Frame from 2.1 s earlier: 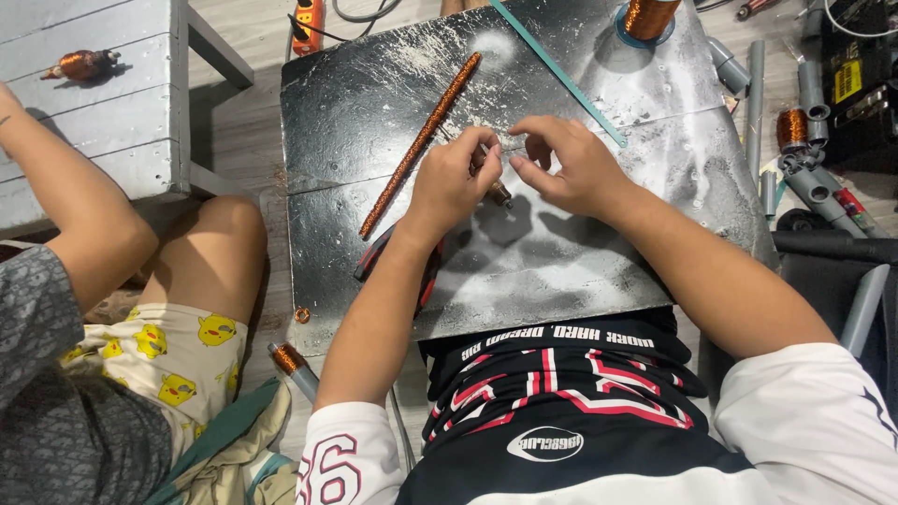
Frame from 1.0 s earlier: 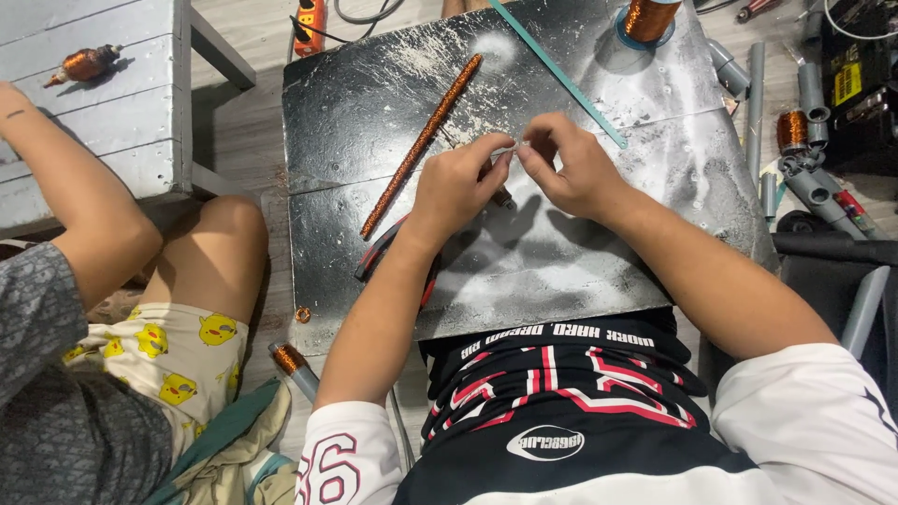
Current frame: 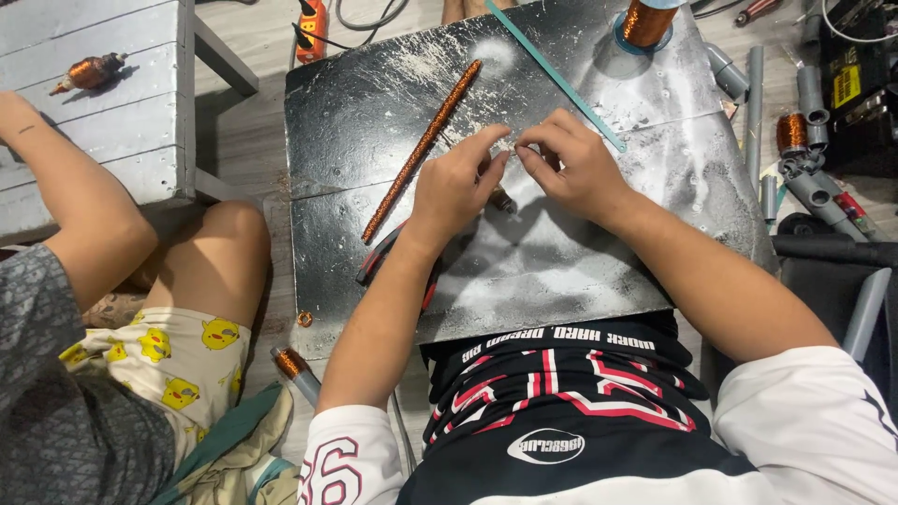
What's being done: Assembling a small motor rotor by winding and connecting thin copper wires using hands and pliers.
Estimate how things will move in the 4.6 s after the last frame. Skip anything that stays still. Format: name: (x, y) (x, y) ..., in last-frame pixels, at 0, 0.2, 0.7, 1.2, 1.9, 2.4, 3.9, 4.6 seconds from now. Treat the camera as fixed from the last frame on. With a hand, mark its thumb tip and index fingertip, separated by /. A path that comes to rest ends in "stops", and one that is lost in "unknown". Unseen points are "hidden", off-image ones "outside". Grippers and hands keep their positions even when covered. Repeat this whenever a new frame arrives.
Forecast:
left hand: (505, 151)/(507, 131) (503, 154)/(507, 142) (504, 157)/(503, 146) (506, 162)/(508, 151) (506, 160)/(509, 151) (502, 157)/(505, 150) (503, 159)/(511, 153) (502, 154)/(502, 147)

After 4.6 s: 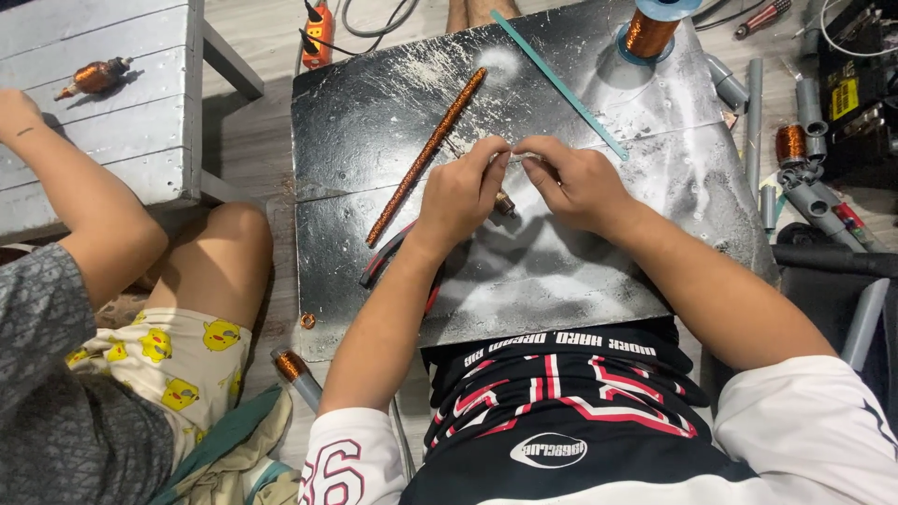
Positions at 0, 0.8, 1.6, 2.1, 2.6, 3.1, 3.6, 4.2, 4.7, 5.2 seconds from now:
left hand: (504, 157)/(505, 151) (512, 169)/(508, 161) (510, 169)/(510, 157) (515, 163)/(517, 153) (491, 157)/(493, 146) (506, 167)/(508, 158) (506, 167)/(502, 159) (505, 168)/(509, 156) (498, 171)/(508, 159) (498, 176)/(506, 163)
right hand: (528, 160)/(518, 147) (526, 160)/(522, 156) (525, 157)/(522, 151) (524, 154)/(511, 148) (539, 150)/(532, 150) (536, 150)/(530, 148) (530, 156)/(527, 150) (526, 161)/(523, 156) (531, 151)/(529, 150) (537, 139)/(539, 140)

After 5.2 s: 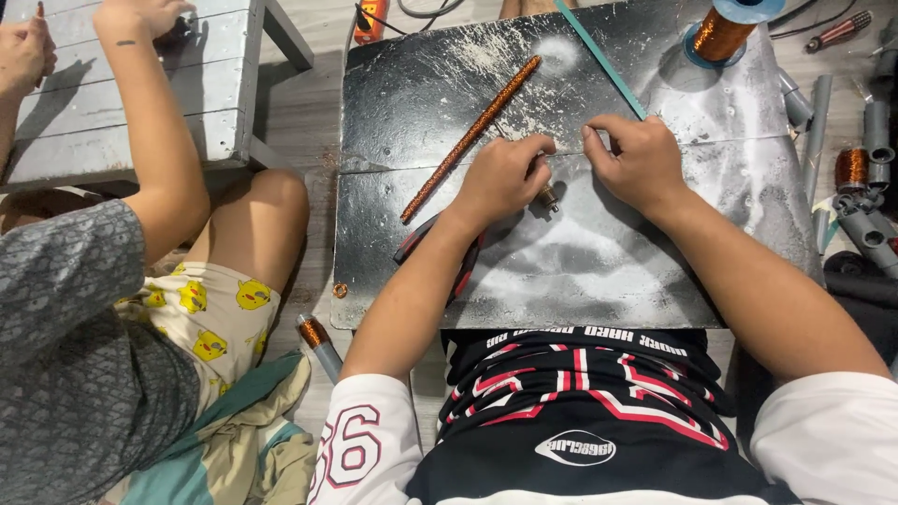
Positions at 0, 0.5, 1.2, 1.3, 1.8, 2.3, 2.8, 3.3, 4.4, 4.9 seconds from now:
right hand: (587, 128)/(590, 130) (588, 130)/(589, 129) (591, 127)/(593, 128) (594, 126)/(594, 128) (594, 126)/(594, 126) (584, 142)/(582, 110) (562, 156)/(572, 151) (575, 156)/(566, 143) (576, 154)/(568, 146) (580, 139)/(575, 135)

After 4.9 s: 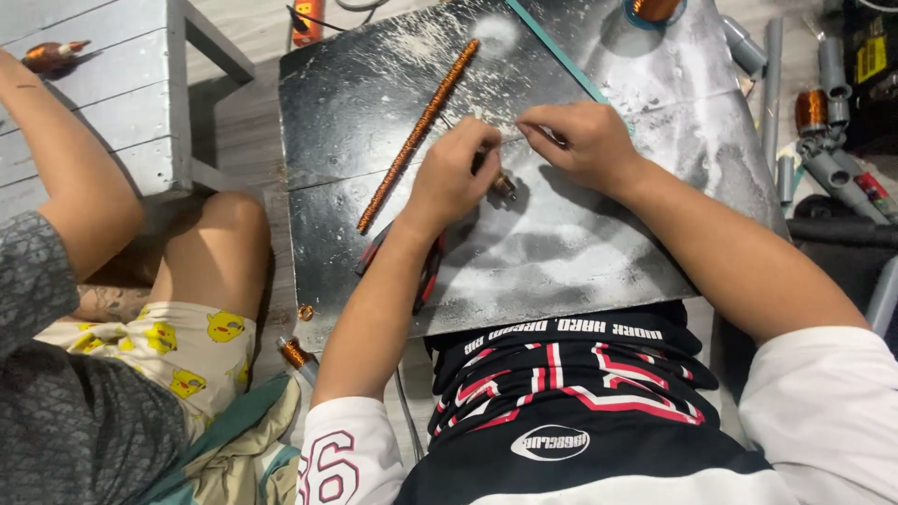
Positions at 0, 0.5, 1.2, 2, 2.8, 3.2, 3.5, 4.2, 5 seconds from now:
right hand: (524, 121)/(518, 118) (520, 135)/(514, 129) (518, 139)/(513, 132) (518, 133)/(511, 131) (523, 134)/(518, 130) (524, 130)/(525, 128) (523, 135)/(525, 129) (521, 136)/(523, 131) (520, 143)/(517, 138)

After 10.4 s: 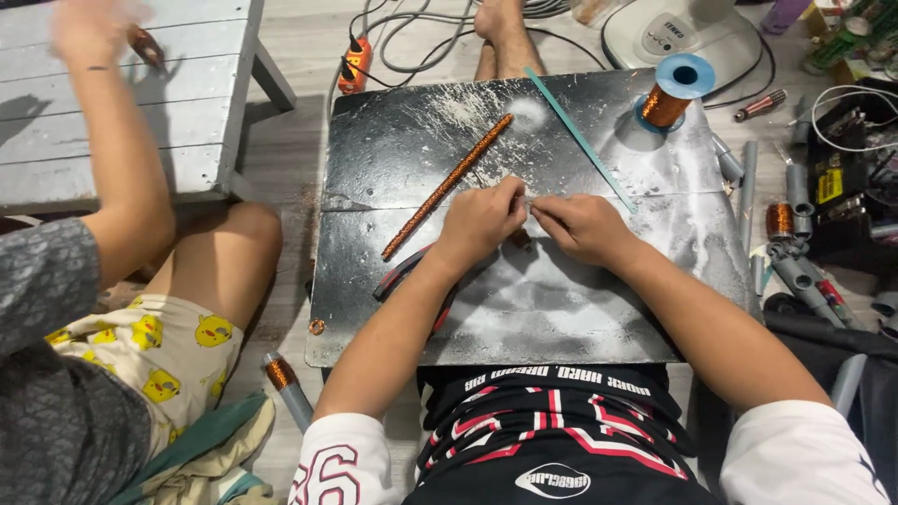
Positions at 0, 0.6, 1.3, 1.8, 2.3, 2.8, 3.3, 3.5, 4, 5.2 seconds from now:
short thin wire piece: (529, 201) (548, 190) (538, 193) stops
left hand: (520, 204)/(514, 193) (508, 194)/(506, 186) (523, 193)/(527, 182) (528, 194)/(536, 188) (536, 195)/(536, 176) (532, 193)/(531, 186) (532, 193)/(537, 182) (531, 193)/(536, 186) (529, 197)/(536, 191) (530, 202)/(538, 193)
right hand: (541, 213)/(529, 206) (565, 191)/(556, 189) (551, 199)/(544, 197) (547, 201)/(540, 191) (550, 201)/(543, 193) (556, 196)/(550, 186) (554, 197)/(547, 187) stops

